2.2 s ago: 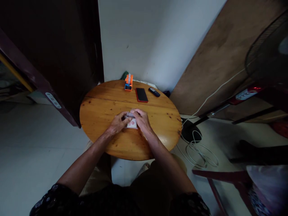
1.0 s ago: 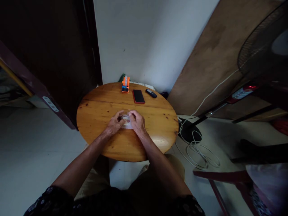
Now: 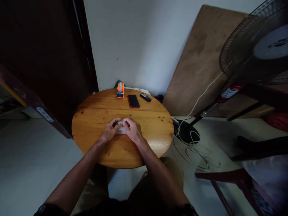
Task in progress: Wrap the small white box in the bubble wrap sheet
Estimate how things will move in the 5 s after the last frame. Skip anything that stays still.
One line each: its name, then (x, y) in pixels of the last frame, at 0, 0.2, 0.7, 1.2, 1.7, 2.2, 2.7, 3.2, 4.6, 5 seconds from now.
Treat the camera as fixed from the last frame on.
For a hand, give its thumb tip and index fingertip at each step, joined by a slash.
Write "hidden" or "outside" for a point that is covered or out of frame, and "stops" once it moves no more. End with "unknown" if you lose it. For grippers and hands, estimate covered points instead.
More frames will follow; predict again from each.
right hand: (124, 123)/(122, 124) (125, 124)/(122, 124) (124, 125)/(122, 126) (124, 125)/(122, 127) (124, 126)/(122, 127) (124, 126)/(122, 127) (125, 127)/(122, 128) (125, 128)/(122, 128) (137, 142)/(136, 138) (136, 133)/(135, 128)

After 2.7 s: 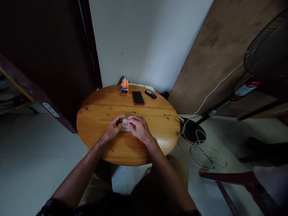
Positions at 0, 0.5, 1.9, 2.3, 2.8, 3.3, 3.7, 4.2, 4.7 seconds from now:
right hand: (130, 124)/(128, 126) (131, 126)/(127, 126) (143, 140)/(141, 136) (142, 131)/(141, 126) (128, 112)/(128, 114) (127, 120)/(126, 123) (129, 125)/(126, 127) (133, 118)/(129, 120) (129, 122)/(125, 124)

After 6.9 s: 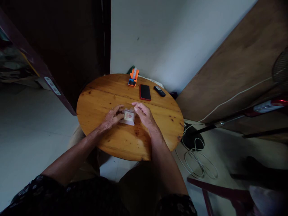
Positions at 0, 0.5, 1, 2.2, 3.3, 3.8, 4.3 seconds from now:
small white box: (128, 116) (130, 119) (126, 120) (128, 122) (130, 120) stops
left hand: (124, 115)/(125, 106) (131, 121)/(128, 107) (129, 119)/(128, 108) (127, 114)/(129, 107) (125, 111)/(123, 103) (116, 106)/(114, 104) (118, 108)/(117, 105)
right hand: (135, 107)/(135, 111) (146, 101)/(142, 102) (143, 104)/(141, 105) (130, 110)/(131, 108) (142, 104)/(141, 107) (146, 106)/(146, 107) (146, 105)/(145, 108)

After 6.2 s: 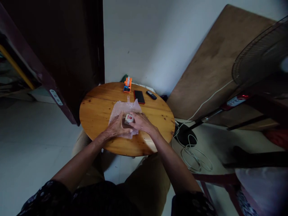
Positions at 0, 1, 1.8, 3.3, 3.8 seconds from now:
small white box: (130, 118) (155, 119) (155, 119) hidden (135, 114)
right hand: (131, 123)/(128, 116) (116, 124)/(114, 123) (135, 121)/(135, 116) unknown

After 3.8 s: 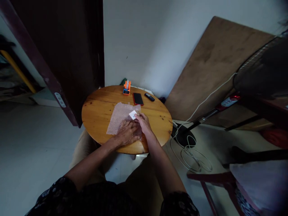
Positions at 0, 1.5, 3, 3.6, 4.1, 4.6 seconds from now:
small white box: (134, 115) (128, 119) stops
bubble wrap sheet: (124, 119) (125, 119) (129, 114) stops
left hand: (139, 137)/(139, 126) (121, 131)/(122, 120) (124, 120)/(122, 117) (127, 117)/(123, 117) (127, 116)/(123, 118) (126, 117)/(126, 113)
right hand: (134, 114)/(135, 114) (129, 123)/(128, 114) (133, 118)/(133, 119) (134, 117)/(133, 118) (134, 117)/(134, 120) (134, 118)/(135, 117)

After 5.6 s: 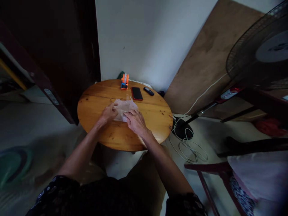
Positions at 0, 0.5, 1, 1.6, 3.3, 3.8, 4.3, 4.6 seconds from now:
bubble wrap sheet: (125, 110) (123, 110) (127, 109) (130, 109) (129, 111) stops
left hand: (117, 113)/(119, 106) (115, 115)/(111, 113) unknown

